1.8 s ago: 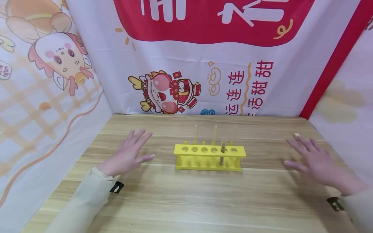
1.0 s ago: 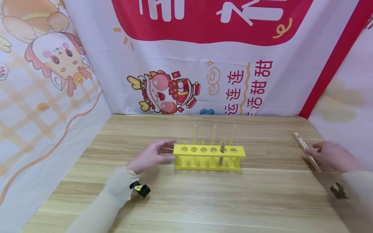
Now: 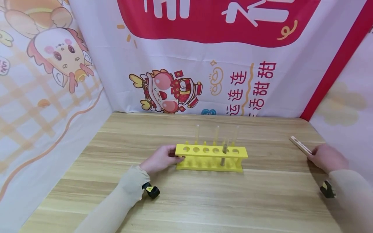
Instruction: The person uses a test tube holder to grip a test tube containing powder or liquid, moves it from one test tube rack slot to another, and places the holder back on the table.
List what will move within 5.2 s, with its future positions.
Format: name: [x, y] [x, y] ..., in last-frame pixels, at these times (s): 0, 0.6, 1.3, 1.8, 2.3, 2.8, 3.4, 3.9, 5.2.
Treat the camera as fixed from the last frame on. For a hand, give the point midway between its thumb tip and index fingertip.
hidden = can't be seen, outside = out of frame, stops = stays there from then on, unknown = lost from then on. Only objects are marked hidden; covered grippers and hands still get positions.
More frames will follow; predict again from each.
wooden test tube holder: [307, 151] [311, 130] [270, 133] [246, 138] [241, 135] [238, 133] [236, 136] [235, 141] [234, 148]
right hand: [307, 158] [309, 136] [272, 138] [252, 143] [251, 141] [248, 138] [246, 141] [245, 146] [242, 152]

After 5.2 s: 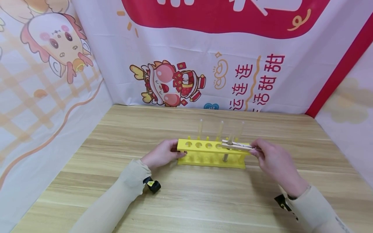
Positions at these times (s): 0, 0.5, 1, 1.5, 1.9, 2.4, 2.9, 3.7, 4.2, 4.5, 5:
wooden test tube holder: [245, 147] [246, 144] [255, 132] [265, 126] [269, 127] [269, 130] [267, 133] [262, 139] [259, 144] [257, 146] [256, 147]
test tube with brownish powder: [229, 144] [231, 141] [236, 130] [246, 122] [250, 122] [251, 125] [249, 129] [245, 136] [242, 140] [241, 142] [240, 144]
right hand: [247, 149] [249, 147] [258, 137] [269, 131] [273, 131] [273, 134] [271, 138] [265, 144] [262, 147] [260, 150] [259, 151]

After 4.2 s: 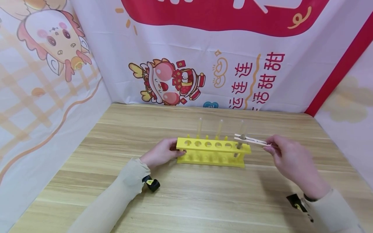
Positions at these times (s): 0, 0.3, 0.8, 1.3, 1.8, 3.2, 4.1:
wooden test tube holder: [258, 142] [256, 145] [255, 146] [255, 146] [255, 147] [264, 131] [290, 114]
right hand: [261, 146] [260, 148] [259, 150] [258, 150] [258, 150] [268, 137] [294, 121]

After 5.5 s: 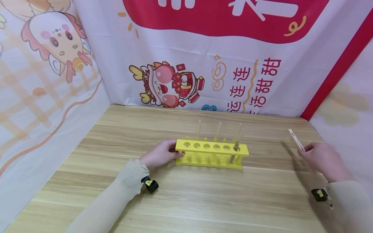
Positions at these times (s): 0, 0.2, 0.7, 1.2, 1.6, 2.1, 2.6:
wooden test tube holder: [300, 144] [299, 149] [297, 150] [294, 149] [294, 148] [293, 149] hidden
right hand: [297, 153] [297, 157] [295, 157] [290, 155] stops

